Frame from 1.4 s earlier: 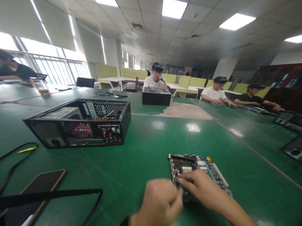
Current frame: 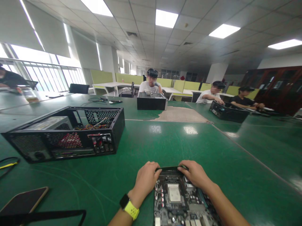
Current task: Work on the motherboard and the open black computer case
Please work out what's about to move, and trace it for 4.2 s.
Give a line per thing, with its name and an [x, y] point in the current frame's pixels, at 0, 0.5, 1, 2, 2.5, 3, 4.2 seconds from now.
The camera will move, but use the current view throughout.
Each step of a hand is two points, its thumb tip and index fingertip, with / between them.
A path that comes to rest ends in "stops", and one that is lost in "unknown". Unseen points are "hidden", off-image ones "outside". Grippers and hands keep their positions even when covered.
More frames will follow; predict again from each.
open black computer case: [73, 134] [73, 134] [73, 134] [74, 134] [97, 142] [173, 178] hidden
dark motherboard: [183, 198] [183, 198] [220, 143] stops
green RAM stick: [170, 168] [173, 180] hidden hidden hidden hidden hidden
left hand: [160, 170]/[160, 172] [161, 170]/[161, 167] [150, 160]/[147, 169] [117, 126]/[107, 130] [146, 142]/[138, 145] [175, 167]/[170, 160] unknown
right hand: [179, 169]/[179, 169] [167, 182]/[170, 184] unknown

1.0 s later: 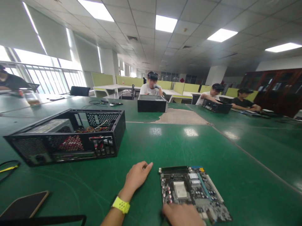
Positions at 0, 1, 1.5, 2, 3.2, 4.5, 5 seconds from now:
open black computer case: [75, 137] [76, 137] [99, 144] [175, 181] hidden [80, 134] [80, 134]
dark motherboard: [191, 193] [191, 193] [191, 193] [191, 193] [191, 193] [191, 193] [218, 145]
left hand: [152, 163]/[148, 172] [119, 128]/[109, 132] [147, 145]/[140, 148] [177, 170]/[172, 162] unknown

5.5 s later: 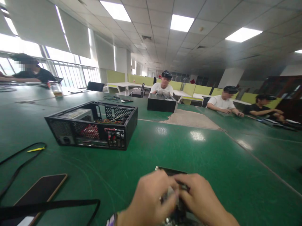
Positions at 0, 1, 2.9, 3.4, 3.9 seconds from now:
open black computer case: [96, 126] [96, 126] [96, 126] [100, 128] [104, 130]
dark motherboard: [177, 201] [211, 147] stops
green RAM stick: [182, 186] [167, 171] hidden hidden hidden

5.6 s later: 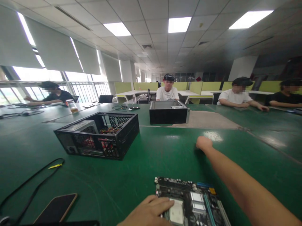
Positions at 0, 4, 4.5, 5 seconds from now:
dark motherboard: [189, 204] [270, 156] stops
left hand: outside [180, 167]/[182, 168] [244, 172]/[228, 167] [191, 168]/[189, 172]

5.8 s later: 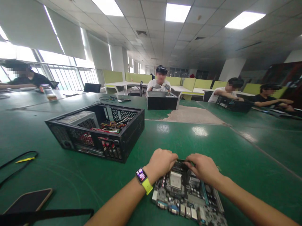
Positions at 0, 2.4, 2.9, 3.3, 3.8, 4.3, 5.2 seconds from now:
open black computer case: [100, 131] [100, 131] [100, 131] [155, 165] [83, 127] stops
dark motherboard: [188, 191] [188, 191] [188, 191] [188, 191] [188, 191] [243, 145] [197, 184]

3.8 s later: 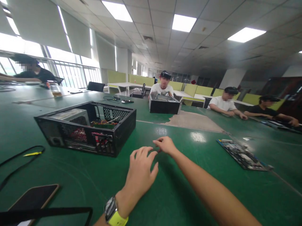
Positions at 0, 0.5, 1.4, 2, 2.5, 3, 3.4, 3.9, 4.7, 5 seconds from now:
dark motherboard: [242, 154] [243, 153] [199, 189] [196, 189] [196, 190] [201, 190] [201, 191] [202, 191] [208, 189] [201, 190]
green RAM stick: hidden hidden hidden hidden [195, 161] [193, 164] [195, 167] [200, 164] [207, 155] [197, 162]
left hand: [153, 161]/[156, 153] [164, 174]/[166, 171] [188, 217]/[182, 187] [194, 219]/[184, 177] [189, 220]/[183, 179] [186, 217]/[182, 176] [186, 206]/[185, 172] [192, 165]/[193, 164] [187, 182]/[185, 162] [191, 199]/[184, 170]
right hand: [157, 140]/[159, 142] [239, 160]/[242, 167] [222, 177]/[222, 180] [198, 168]/[194, 171] [196, 169]/[193, 166] [197, 166]/[199, 175] [201, 169]/[194, 167] [211, 168]/[205, 166] [216, 162]/[213, 161] [206, 166]/[199, 163]

